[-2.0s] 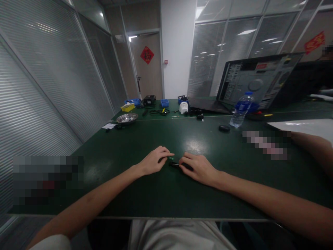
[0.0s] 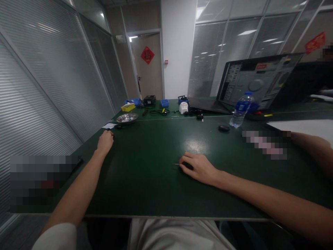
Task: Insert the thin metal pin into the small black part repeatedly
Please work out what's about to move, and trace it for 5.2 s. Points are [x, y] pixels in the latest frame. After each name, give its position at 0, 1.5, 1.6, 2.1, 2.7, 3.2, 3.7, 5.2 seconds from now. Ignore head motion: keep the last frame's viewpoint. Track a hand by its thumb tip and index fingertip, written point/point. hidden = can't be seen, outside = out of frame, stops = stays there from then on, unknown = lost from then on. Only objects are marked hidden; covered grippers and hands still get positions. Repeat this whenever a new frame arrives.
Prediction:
small black part: hidden [173, 164] [173, 164] [176, 166] [175, 164] [173, 165] [171, 163] [119, 134]
left hand: [113, 136]/[113, 135] [174, 166]/[175, 162] [174, 166]/[175, 163] [176, 168]/[177, 164] [176, 165]/[177, 164] [173, 160]/[177, 160] [176, 168]/[178, 166] [118, 136]/[119, 135]

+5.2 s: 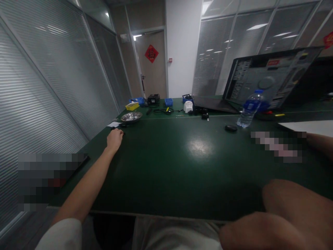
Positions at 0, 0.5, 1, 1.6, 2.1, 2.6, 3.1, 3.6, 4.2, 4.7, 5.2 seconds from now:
small black part: [123, 133] [127, 134] [173, 157] [176, 163] [180, 165] [180, 165] [177, 165] [175, 161] [152, 141] [129, 134] [127, 134]
left hand: [122, 134]/[123, 134] [127, 135]/[128, 134] [173, 159]/[174, 158] [181, 168]/[183, 165] [181, 167]/[183, 164] [183, 168]/[184, 166] [177, 161]/[181, 158] [179, 167]/[180, 164] [151, 142]/[155, 140] [129, 135]/[132, 134] [128, 135]/[131, 135]

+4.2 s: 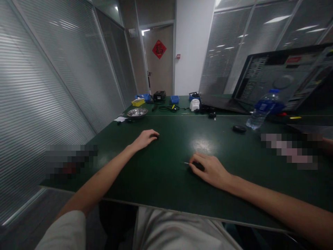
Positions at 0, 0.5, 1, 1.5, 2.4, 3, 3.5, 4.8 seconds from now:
small black part: [157, 138] [135, 130] [133, 129] [133, 129] [182, 157] [186, 161] [187, 163] [180, 154]
left hand: [157, 139]/[160, 136] [135, 130]/[138, 130] [134, 130]/[137, 130] [134, 130]/[135, 129] [184, 160]/[186, 155] [186, 162]/[188, 160] [189, 164]/[190, 162] [183, 158]/[185, 155]

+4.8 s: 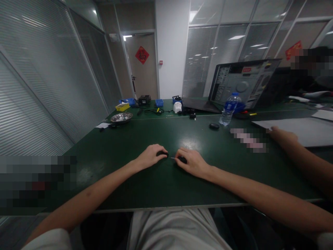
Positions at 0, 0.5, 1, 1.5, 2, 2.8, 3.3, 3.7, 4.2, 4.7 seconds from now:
small black part: [164, 153] [119, 134] [108, 135] hidden hidden hidden hidden hidden [167, 159] [170, 161]
left hand: [167, 157]/[169, 154] [122, 135]/[123, 134] [110, 136]/[109, 135] [107, 136]/[108, 135] [110, 136]/[109, 136] [112, 136]/[111, 136] [113, 138]/[112, 136] [143, 144]/[144, 142] [168, 156]/[171, 155] [170, 162]/[171, 160]

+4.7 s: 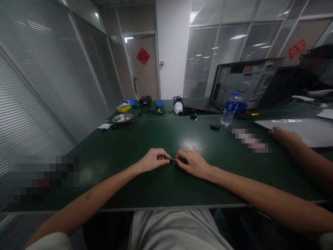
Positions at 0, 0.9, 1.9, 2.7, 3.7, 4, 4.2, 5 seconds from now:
small black part: [170, 161] [169, 159] [166, 154] [110, 136] hidden hidden hidden hidden
left hand: [170, 162]/[171, 160] [170, 157]/[171, 158] [168, 156]/[170, 154] [111, 136]/[111, 136] stops

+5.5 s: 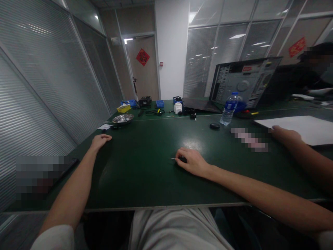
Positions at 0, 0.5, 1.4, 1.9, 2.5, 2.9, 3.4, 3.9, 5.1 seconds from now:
small black part: hidden hidden [166, 156] [168, 159] [169, 161] [168, 161] [171, 161] [167, 161] [163, 155]
left hand: [111, 138]/[110, 137] [110, 138]/[112, 136] [166, 154]/[168, 153] [170, 161]/[172, 157] [170, 163]/[173, 161] [171, 164]/[173, 161] [172, 162]/[176, 164] [169, 158]/[169, 159] [163, 156]/[167, 154]

